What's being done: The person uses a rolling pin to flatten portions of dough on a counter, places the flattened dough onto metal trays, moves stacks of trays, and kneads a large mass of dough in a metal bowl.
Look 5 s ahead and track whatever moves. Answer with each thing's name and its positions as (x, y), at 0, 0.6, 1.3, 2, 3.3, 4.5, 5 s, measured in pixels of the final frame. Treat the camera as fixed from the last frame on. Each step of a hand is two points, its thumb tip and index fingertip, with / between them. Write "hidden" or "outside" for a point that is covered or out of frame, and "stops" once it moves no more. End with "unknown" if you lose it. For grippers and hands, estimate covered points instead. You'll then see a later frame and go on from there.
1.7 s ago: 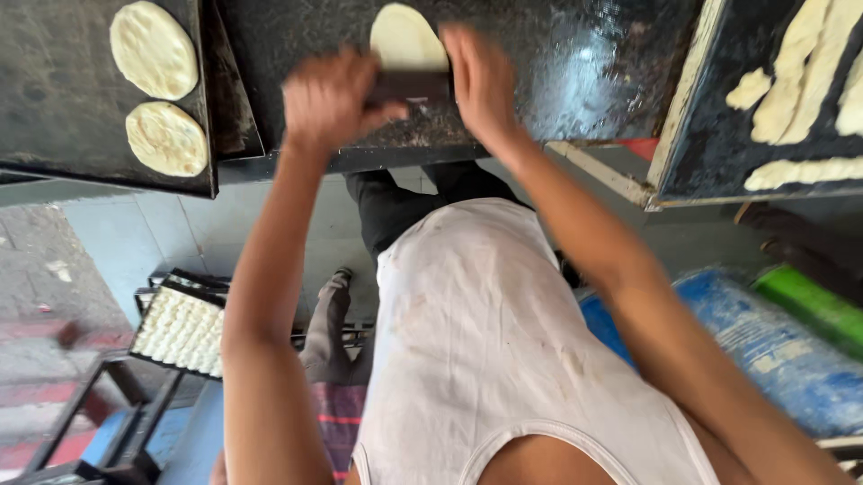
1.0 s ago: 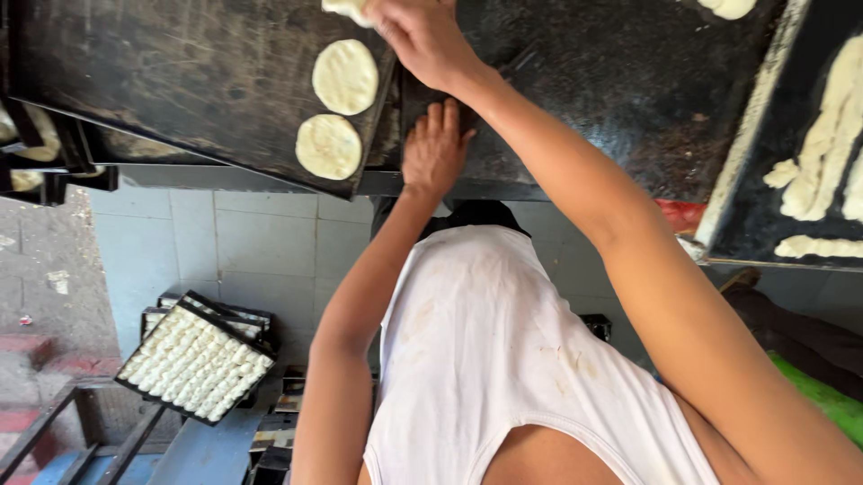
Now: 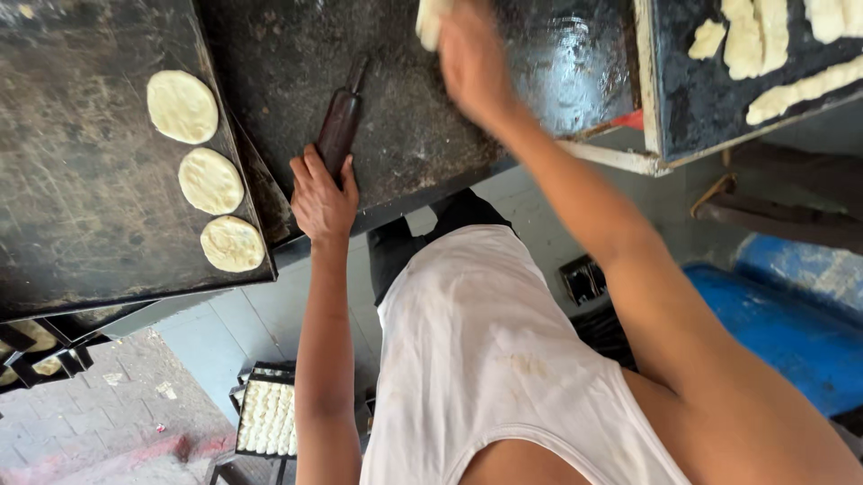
dark wooden rolling pin: (337, 131) (334, 127) (416, 108) (348, 119) hidden hidden hidden
small dough portion: (431, 20) (409, 104) (420, 107) (140, 43) hidden hidden hidden
left hand: (347, 154)/(309, 145) (346, 151)/(300, 144) (408, 119)/(368, 98) (352, 150)/(321, 118) (562, 463)/(601, 479) outside outside
right hand: (450, 42)/(443, 16) (408, 143)/(398, 74) (440, 45)/(435, 32) (147, 26)/(156, 28) outside/(558, 480) outside outside

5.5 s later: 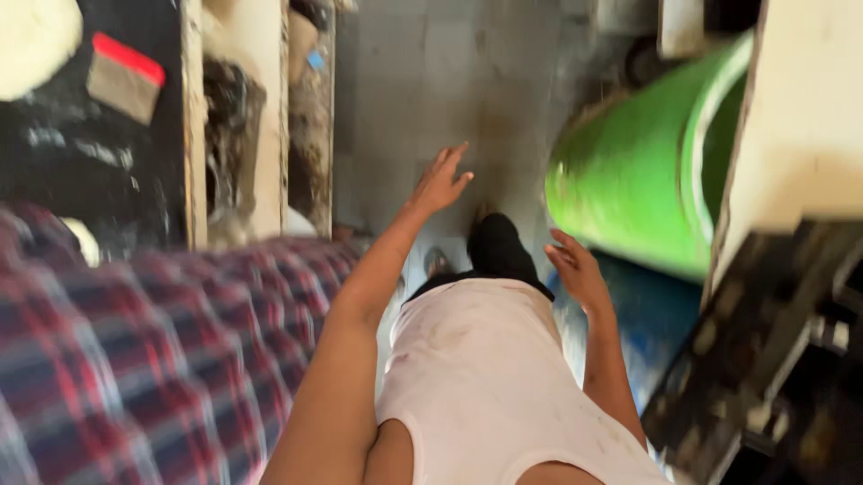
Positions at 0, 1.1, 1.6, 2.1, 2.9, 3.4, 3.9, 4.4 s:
left hand: (467, 174)/(461, 140) outside outside outside outside outside outside outside
right hand: (549, 251)/(553, 232) outside unknown

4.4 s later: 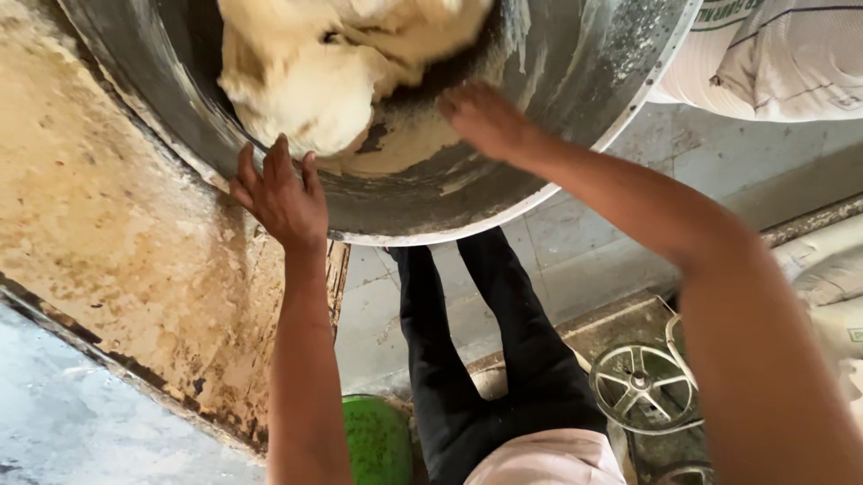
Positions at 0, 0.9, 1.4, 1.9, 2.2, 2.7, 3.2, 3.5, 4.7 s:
large mass of dough: (330, 61) (382, 91) (298, 79) (357, 58) (400, 75) (387, 89) (350, 18) (350, 18) hidden
left hand: (310, 150)/(279, 132) (281, 150)/(246, 122) (273, 146)/(229, 124) (281, 146)/(264, 134) (282, 146)/(268, 138) (291, 145)/(261, 139) (279, 136)/(226, 112) (282, 135)/(242, 117) (275, 143)/(245, 128)
right hand: (452, 131)/(448, 122) (340, 154)/(327, 145) (261, 162)/(254, 162) (426, 213)/(448, 195) (448, 185)/(463, 161) (368, 56)/(392, 14) (398, 223)/(440, 219) (471, 150)/(482, 134) unknown

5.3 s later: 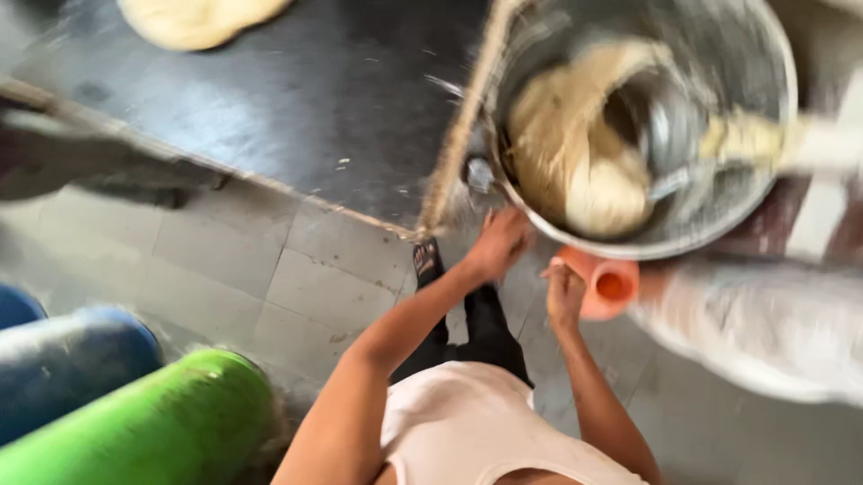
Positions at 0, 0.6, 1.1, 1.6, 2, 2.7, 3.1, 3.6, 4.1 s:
left hand: (517, 244)/(523, 234) (258, 449)/(268, 448) (142, 386)/(147, 388) outside outside outside outside outside outside
right hand: (551, 266)/(545, 280) (263, 324)/(272, 313) (101, 339)/(108, 328) outside outside outside outside outside unknown

